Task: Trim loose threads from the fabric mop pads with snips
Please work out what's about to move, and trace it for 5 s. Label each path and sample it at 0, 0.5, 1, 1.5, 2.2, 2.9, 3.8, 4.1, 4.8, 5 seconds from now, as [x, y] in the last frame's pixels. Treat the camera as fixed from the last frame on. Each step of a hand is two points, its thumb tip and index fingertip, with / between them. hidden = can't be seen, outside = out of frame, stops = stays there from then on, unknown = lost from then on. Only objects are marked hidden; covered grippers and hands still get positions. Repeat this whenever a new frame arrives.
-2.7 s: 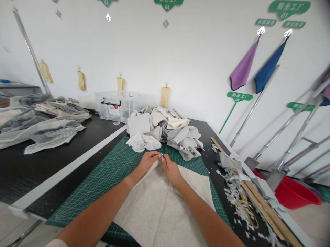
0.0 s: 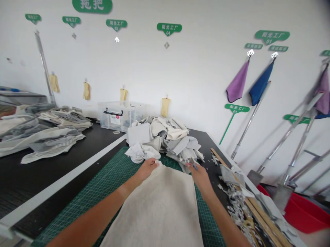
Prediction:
off-white fabric mop pad: [160, 209] [153, 226] [153, 231] [153, 226] [153, 228] [152, 231] [153, 232] [153, 231] stops
blue-handled thread snips: [193, 164] [167, 171] [166, 170] [165, 170] [162, 170] [161, 171] [162, 171] [164, 168] [167, 168] [169, 166]
left hand: [160, 163]/[159, 166] [161, 171]/[161, 172] [161, 170]/[162, 172] [160, 168]/[161, 172] [160, 168]/[161, 171] [159, 169]/[161, 172] [160, 169]/[162, 172] [160, 168]/[160, 172] [160, 167]/[161, 167] [160, 169]/[158, 171]
right hand: [189, 165]/[187, 168] [163, 171]/[162, 174] [166, 170]/[164, 175] unknown

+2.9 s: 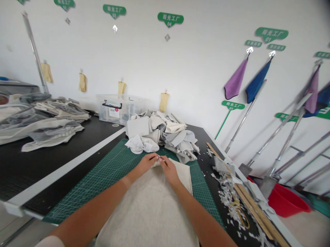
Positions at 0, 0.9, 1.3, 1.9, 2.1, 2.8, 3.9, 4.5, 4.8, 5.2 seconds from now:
off-white fabric mop pad: [152, 208] [153, 208] [153, 208] [153, 206] [153, 205] [156, 183] [170, 187] [160, 192] [163, 195] [163, 197]
blue-handled thread snips: [161, 158] [161, 159] [164, 156] [167, 156] [168, 154] [205, 135] [217, 159] [171, 155] [159, 161] [161, 161]
left hand: [159, 157]/[160, 160] [159, 157]/[161, 160] [159, 156]/[160, 160] [160, 155]/[161, 155] [160, 156]/[158, 158] [136, 171]/[132, 174] [148, 149]/[147, 151] [155, 156]/[152, 161] [155, 160]/[152, 164] [154, 156]/[155, 160]
right hand: [162, 159]/[158, 158] [162, 159]/[158, 159] [167, 155]/[162, 157] [162, 155]/[163, 159] [163, 153]/[164, 156] [199, 133]/[199, 134] [211, 159]/[216, 169] [169, 154]/[168, 156] [155, 160]/[154, 159] [157, 160]/[156, 160]

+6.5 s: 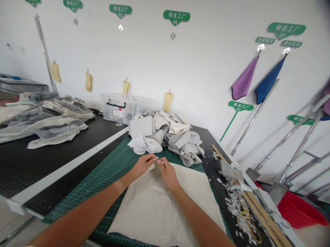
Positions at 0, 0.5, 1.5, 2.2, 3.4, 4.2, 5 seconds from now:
off-white fabric mop pad: [165, 204] [166, 205] [165, 205] [165, 205] [178, 190] [195, 160] [159, 204]
blue-handled thread snips: [160, 161] [160, 161] [161, 161] [165, 160] [194, 139] hidden [203, 167]
left hand: [157, 158]/[158, 162] [157, 159]/[159, 162] [157, 159]/[159, 162] [158, 158]/[159, 160] [148, 186]/[143, 180] [108, 110]/[112, 92] [160, 155]/[160, 158]
right hand: [160, 162]/[158, 164] [160, 162]/[158, 164] [161, 162]/[159, 165] [161, 159]/[161, 163] [187, 138]/[186, 140] unknown

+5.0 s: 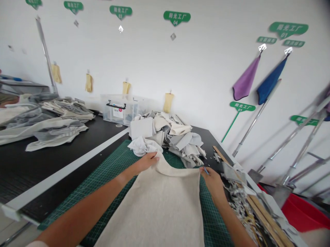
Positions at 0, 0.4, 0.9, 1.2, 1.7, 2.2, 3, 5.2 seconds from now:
off-white fabric mop pad: [160, 209] [156, 209] [154, 215] [154, 214] [154, 213] [154, 214] [154, 214] [177, 181]
blue-handled thread snips: [206, 170] [170, 158] [170, 164] [167, 161] [164, 161] [163, 161] [163, 162] [279, 139]
left hand: [161, 158]/[161, 160] [165, 161]/[166, 163] [163, 161]/[164, 161] [162, 159]/[163, 161] [162, 160]/[163, 162] [161, 161]/[163, 162] [162, 161]/[163, 163] [139, 165]/[137, 171]
right hand: [200, 169]/[199, 170] [167, 157]/[166, 157] [165, 162]/[164, 164] [165, 161]/[164, 163] [165, 162]/[163, 166] [164, 163]/[163, 167] [166, 162]/[164, 168] [253, 134]/[258, 135]

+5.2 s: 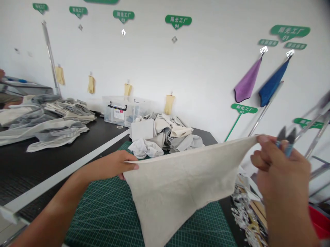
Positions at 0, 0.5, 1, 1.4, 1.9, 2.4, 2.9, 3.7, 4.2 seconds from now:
off-white fabric mop pad: [178, 185] [213, 196] [173, 209] [166, 214] [166, 217] stops
blue-handled thread snips: [285, 143] [242, 169] [223, 181] [189, 168] [166, 169] [165, 169] stops
left hand: [139, 168]/[137, 174] [122, 136]/[128, 133] [157, 157]/[155, 162] [160, 164]/[159, 168] [161, 167]/[158, 173] [161, 168]/[158, 174] stops

